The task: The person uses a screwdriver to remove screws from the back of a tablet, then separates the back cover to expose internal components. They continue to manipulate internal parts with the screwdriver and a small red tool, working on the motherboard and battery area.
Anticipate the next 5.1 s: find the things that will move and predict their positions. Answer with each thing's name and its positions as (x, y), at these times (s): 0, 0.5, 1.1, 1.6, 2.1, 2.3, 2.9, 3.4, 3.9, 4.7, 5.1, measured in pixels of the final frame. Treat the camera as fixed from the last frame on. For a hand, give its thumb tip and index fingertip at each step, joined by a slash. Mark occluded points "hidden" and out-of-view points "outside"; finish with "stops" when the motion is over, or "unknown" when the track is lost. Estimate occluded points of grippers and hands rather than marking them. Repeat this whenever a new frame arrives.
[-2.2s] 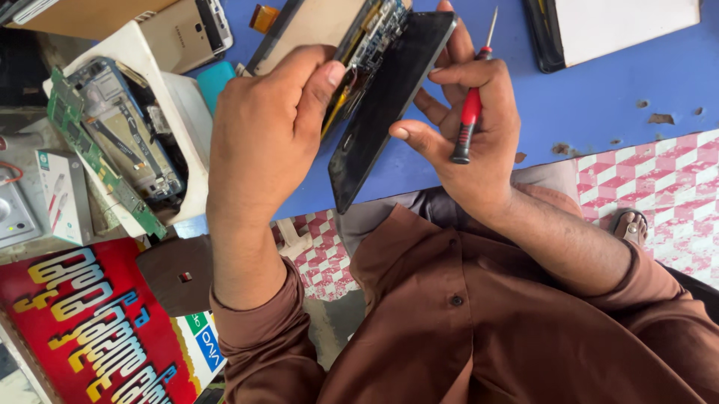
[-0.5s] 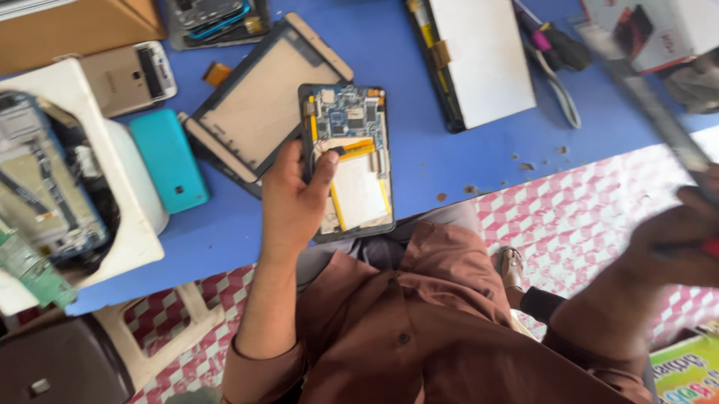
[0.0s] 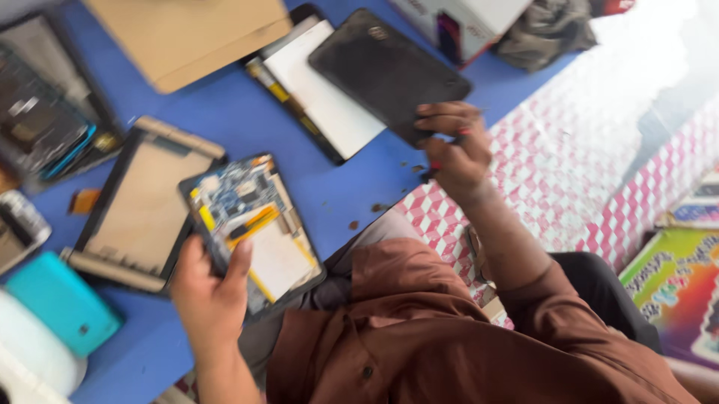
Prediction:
opened tablet with circuit board and battery: (253, 233) (256, 225) (259, 226) (285, 240) (278, 237) (267, 245) (265, 248) (272, 239) stops
black tablet back cover: (388, 76) (440, 33) (440, 35) (289, 82) (275, 105) (278, 109) (284, 115) stops
red and black precision screwdriver: (447, 151) (410, 133) (396, 140) (373, 174) (351, 160) (350, 158) (351, 150) (326, 200) (335, 186) (339, 182) (339, 181)
gold and black tablet screen panel: (146, 204) (146, 204) (146, 204) (146, 204) (146, 204) (146, 204) (146, 204) (146, 204) (162, 225) (166, 218) (174, 217)
left hand: (248, 243)/(227, 234) (243, 240)/(226, 219) (246, 245)/(221, 222) (280, 251)/(228, 229) (262, 246)/(224, 220) (244, 250)/(219, 234) (242, 257)/(225, 245) (249, 239)/(231, 233) (217, 227)/(174, 206) (225, 235)/(116, 216) (227, 242)/(124, 222)
right hand: (416, 142)/(431, 147) (392, 152)/(399, 147) (380, 172)/(391, 162) (337, 177)/(340, 166) (332, 164)/(330, 165) (337, 168)/(332, 166) (347, 155)/(337, 159) (290, 200)/(296, 183) (299, 184)/(307, 175) (302, 179)/(315, 173) (302, 182)/(315, 174)

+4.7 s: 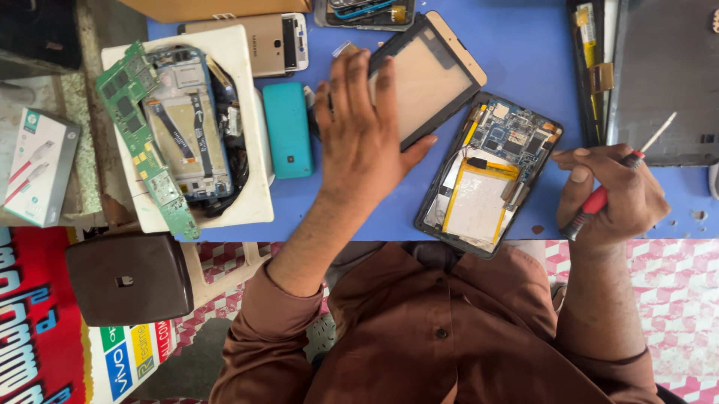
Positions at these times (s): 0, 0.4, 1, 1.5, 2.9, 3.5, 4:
red and black precision screwdriver: (611, 184) (608, 182) (614, 181) (614, 180) (579, 212) (559, 185) (589, 174)
gold and black tablet screen panel: (407, 90) (410, 94) (399, 127) (352, 128) (351, 120) stops
left hand: (429, 140)/(386, 59) (425, 146)/(382, 68) (428, 163)/(384, 101) (394, 133)/(345, 89) (478, 155)/(474, 112) (474, 142)/(464, 100) (469, 85)/(458, 83)
right hand: (578, 154)/(587, 157) (572, 157)/(581, 157) (578, 155)/(585, 157) (580, 153)/(583, 158) (544, 185)/(555, 184) (529, 172)/(532, 148) (559, 159)/(569, 149)

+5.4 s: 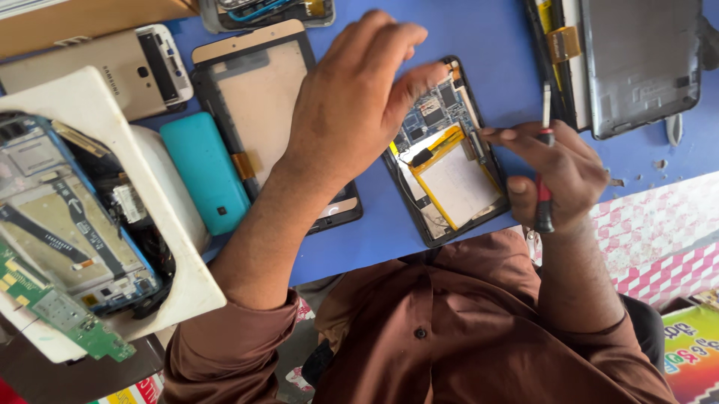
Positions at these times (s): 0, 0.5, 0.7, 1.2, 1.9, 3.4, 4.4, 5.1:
red and black precision screwdriver: (545, 166) (593, 177) (557, 90) (504, 19) outside (403, 59) (391, 79) (389, 79)
left hand: (442, 80)/(416, 40) (349, 7)/(365, 29) outside/(352, 29) outside/(331, 9) (354, 0)/(360, 30) (340, 2)/(351, 14) (342, 4)/(342, 41) (358, 18)/(338, 30)
right hand: (514, 172)/(513, 133) (599, 183)/(555, 105) (541, 97)/(500, 67) (451, 34)/outside (462, 31)/outside (384, 91)/(423, 0) (380, 115)/(389, 57) (390, 102)/(390, 44)

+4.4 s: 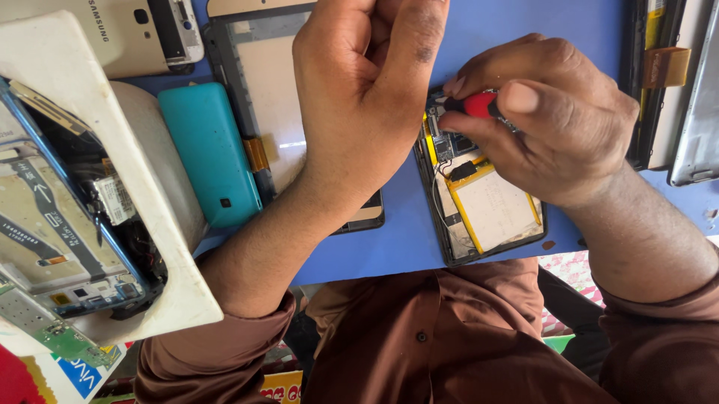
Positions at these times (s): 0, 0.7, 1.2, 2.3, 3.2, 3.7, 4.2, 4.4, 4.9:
red and black precision screwdriver: (481, 105) (477, 104) (578, 47) (563, 25) (564, 15) (621, 5) outside outside outside
left hand: outside/(421, 41) (446, 12)/(415, 22) (441, 45)/(426, 34) (487, 99)/(463, 61) (480, 108)/(472, 59) (467, 85)/(437, 44) (456, 60)/(430, 16) (456, 67)/(437, 23) (446, 77)/(436, 31)
right hand: (445, 134)/(506, 94) (458, 119)/(513, 77) (515, 68)/outside (550, 67)/(595, 22) (556, 66)/(622, 12) (572, 48)/outside (605, 22)/outside (577, 2)/outside outside

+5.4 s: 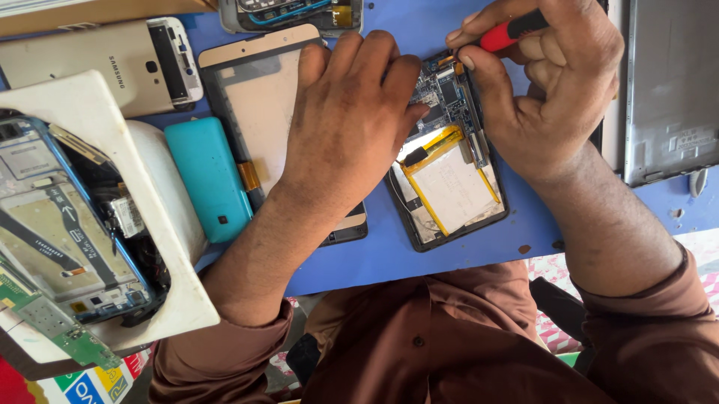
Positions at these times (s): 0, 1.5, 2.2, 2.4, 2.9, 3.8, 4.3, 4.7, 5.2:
red and black precision screwdriver: (498, 38) (482, 45) (479, 38) (461, 61) (472, 57) (473, 47) stops
right hand: (466, 38)/outside (444, 44)/outside (447, 43)/outside (461, 50)/(487, 17) (438, 68)/(486, 22) (438, 58)/(491, 12) (470, 33)/outside (435, 60)/outside (472, 33)/outside

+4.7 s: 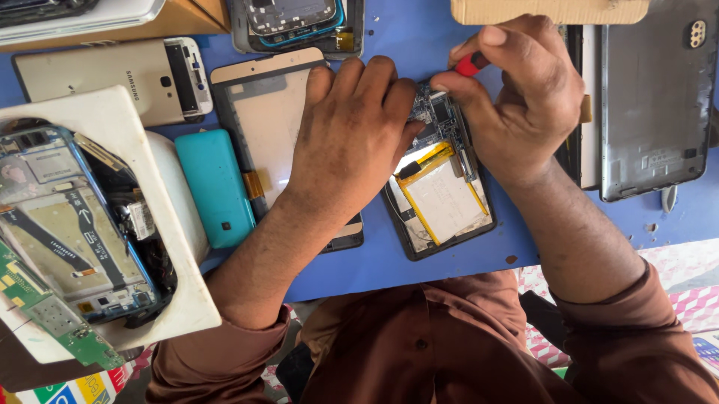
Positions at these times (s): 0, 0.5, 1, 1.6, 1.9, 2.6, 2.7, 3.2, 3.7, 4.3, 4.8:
red and black precision screwdriver: (467, 66) (465, 69) (580, 67) (575, 164) (571, 166) (580, 179) stops
black and yellow screwdriver: hidden hidden hidden outside outside outside outside outside outside (633, 87) (574, 27)
left hand: (418, 127)/(400, 102) (416, 125)/(400, 101) (420, 128)/(403, 98) (448, 131)/(441, 90) (447, 125)/(440, 85) (442, 118)/(427, 81) (443, 119)/(428, 80) (452, 121)/(449, 78) (450, 122)/(444, 82) (450, 129)/(435, 92) (435, 125)/(419, 94)
right hand: (432, 83)/(491, 30) (465, 61)/(490, 32) (553, 65)/(649, 55) (565, 202)/(567, 217) (557, 199)/(555, 199) outside outside outside outside outside/(689, 81) (532, 57)/outside

